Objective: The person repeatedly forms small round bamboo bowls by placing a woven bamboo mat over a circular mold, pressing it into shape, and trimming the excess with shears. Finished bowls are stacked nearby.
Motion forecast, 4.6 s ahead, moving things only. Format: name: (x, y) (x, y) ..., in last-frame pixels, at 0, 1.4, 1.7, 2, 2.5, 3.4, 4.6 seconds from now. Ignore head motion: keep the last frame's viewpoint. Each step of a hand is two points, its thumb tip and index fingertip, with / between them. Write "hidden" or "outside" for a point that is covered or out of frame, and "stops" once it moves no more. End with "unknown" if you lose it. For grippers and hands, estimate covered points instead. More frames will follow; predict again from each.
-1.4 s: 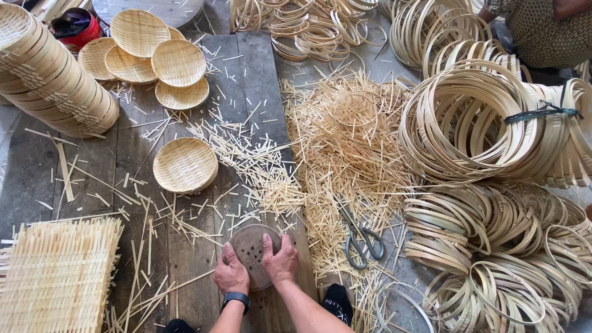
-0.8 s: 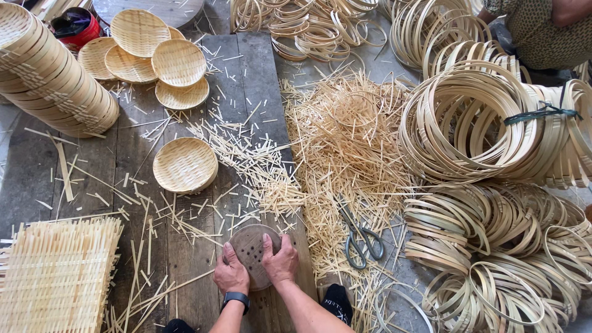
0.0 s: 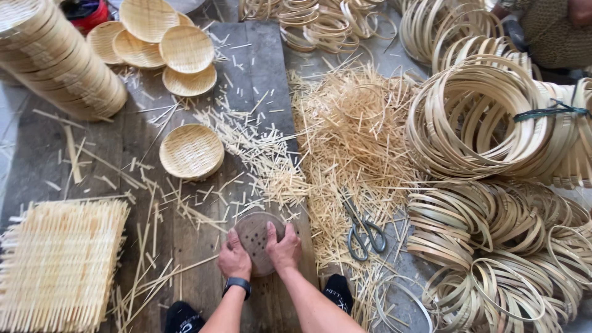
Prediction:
woven bamboo mat: (61, 264) (61, 273) (62, 272) (65, 269) (7, 241) (268, 250) (274, 249)
thin bamboo ring: (402, 307) (402, 307) (402, 307) (402, 307) (402, 307) (402, 307) (443, 254)
left hand: (233, 231)/(235, 242) (108, 298)/(99, 286) (107, 309)/(79, 292) (113, 310)/(91, 302) (10, 270)/(15, 264) (234, 257)/(224, 248) (260, 229)/(250, 217)
right hand: (269, 224)/(281, 230) (305, 234)/(303, 241) (307, 235)/(304, 241) (307, 235)/(303, 242) (310, 228)/(305, 235) (297, 249)/(298, 243) (451, 219)/(447, 215)

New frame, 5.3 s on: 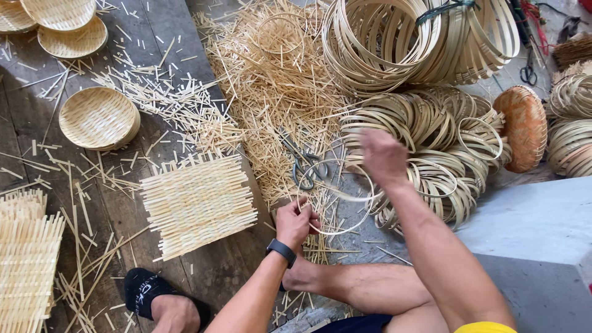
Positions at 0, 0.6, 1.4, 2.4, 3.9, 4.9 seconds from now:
thin bamboo ring: (337, 198) (278, 238) (268, 253) (306, 94) stops
thin bamboo ring: hidden hidden (334, 214) (335, 193) (230, 264) (227, 226)
left hand: (309, 206)/(305, 195) (231, 161)/(273, 197) (217, 208)/(241, 237) (229, 212)/(228, 206) (197, 178)/(228, 228) (171, 188)/(182, 206)
right hand: (362, 134)/(360, 132) (262, 202)/(259, 193) (240, 218)/(239, 212) (322, 202)/(322, 204) (222, 230)/(207, 219) (267, 160)/(269, 185)

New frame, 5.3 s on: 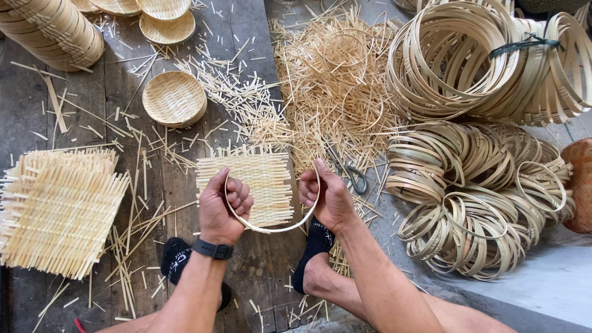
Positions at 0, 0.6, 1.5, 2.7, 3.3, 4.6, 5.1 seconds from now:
thin bamboo ring: (272, 199) (262, 197) (247, 193) stops
left hand: (221, 166)/(226, 188) (225, 158)/(228, 176) (220, 194)/(216, 185) (218, 198)/(214, 193) (217, 199)/(213, 196) (240, 168)/(241, 167) (241, 168)/(240, 168)
right hand: (320, 161)/(310, 181) (309, 167)/(297, 182) (278, 184)/(279, 182) (273, 189)/(276, 185) (273, 189)/(277, 185) (234, 214)/(229, 192) (245, 186)/(246, 172)

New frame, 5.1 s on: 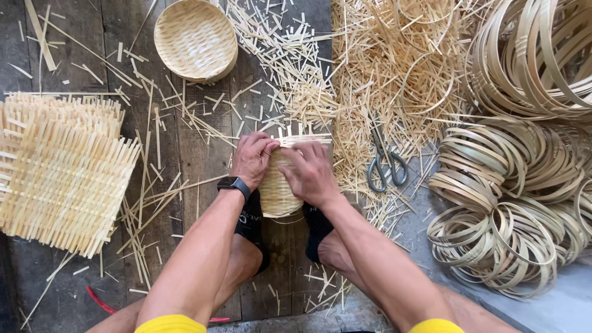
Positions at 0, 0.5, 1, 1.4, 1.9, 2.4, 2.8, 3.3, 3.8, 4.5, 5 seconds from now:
round wooden mold: hidden hidden hidden hidden hidden (285, 141) (284, 178) (302, 168) (303, 171) (303, 171) (308, 175)
woven bamboo mat: (281, 176) (283, 170) (281, 170) (278, 176) (277, 176) (303, 159) (284, 180) (300, 169) (300, 173) (300, 171) (305, 175)
metal shears: (383, 159) (383, 159) (383, 159) (383, 159) (383, 159) (383, 159) (382, 165) (380, 181) (348, 190) (351, 196) (342, 184)
left hand: (276, 142)/(274, 139) (277, 150)/(275, 138) (274, 147)/(273, 136) (274, 142)/(271, 138) (269, 135)/(267, 141) (285, 179)/(285, 167) (291, 195)/(264, 171) (311, 188)/(299, 146) (306, 195)/(302, 151) (307, 194)/(303, 152) (325, 193)/(311, 159)
right hand: (282, 170)/(285, 154) (269, 215)/(269, 211) (268, 207)/(273, 198) (283, 164)/(286, 139) (284, 138)/(278, 143) (435, 170)/(436, 168) (384, 189)/(394, 178) (363, 201)/(371, 196) (337, 200)/(342, 212) (344, 210)/(353, 218) (358, 192)/(362, 191)

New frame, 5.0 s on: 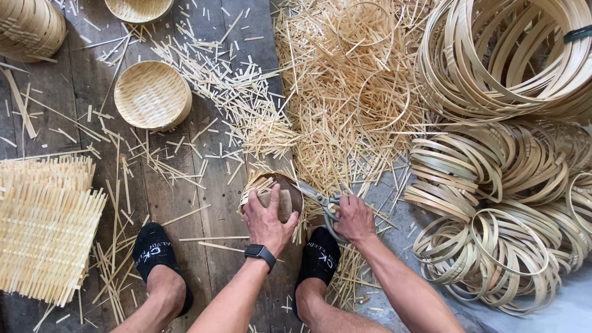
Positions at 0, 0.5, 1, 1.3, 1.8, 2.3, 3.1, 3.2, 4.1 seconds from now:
left hand: (296, 215)/(277, 184) (287, 224)/(288, 190) (297, 213)/(267, 181) (290, 224)/(282, 183) (285, 236)/(298, 200) (300, 218)/(279, 186) (295, 224)/(272, 185) (291, 224)/(278, 185) (287, 231)/(288, 191)
right hand: (340, 210)/(345, 208) (341, 202)/(348, 198) (334, 205)/(345, 196) (342, 201)/(349, 199) (336, 203)/(346, 193) (332, 206)/(343, 194) (340, 200)/(344, 193) (329, 203)/(342, 192) (339, 200)/(350, 198)

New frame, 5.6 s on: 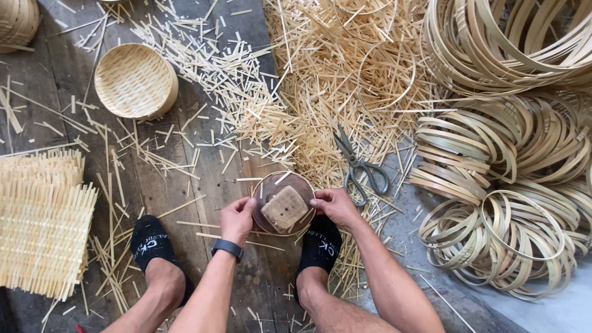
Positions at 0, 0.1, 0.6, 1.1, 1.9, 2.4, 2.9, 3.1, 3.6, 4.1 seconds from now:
round wooden mold: (283, 203) (285, 205) (279, 191) (275, 194) (292, 195) (307, 205) (320, 206) (322, 206) (322, 201) (264, 185)
woven bamboo mat: (283, 204) (285, 206) (278, 194) (274, 196) (279, 190) (253, 199) (237, 189) (211, 134) (126, 69) (129, 73)
thin bamboo ring: (283, 204) (285, 206) (278, 194) (274, 196) (279, 190) (253, 199) (237, 189) (211, 134) (126, 69) (129, 73)
left hand: (251, 198)/(249, 196) (258, 203)/(253, 198) (253, 204)/(253, 198) (261, 211)/(263, 206) (278, 192)/(274, 179) (225, 173)/(235, 178) (264, 210)/(266, 193) (207, 177)/(219, 160) (150, 108)/(157, 96) (239, 176)/(243, 169)
right hand: (311, 202)/(312, 198) (312, 201)/(312, 198) (307, 205)/(304, 201) (297, 211)/(297, 210) (282, 213)/(302, 190) (318, 217)/(322, 186) (330, 216)/(331, 192) (331, 216)/(335, 192) (333, 212)/(336, 185) (298, 181)/(279, 177)

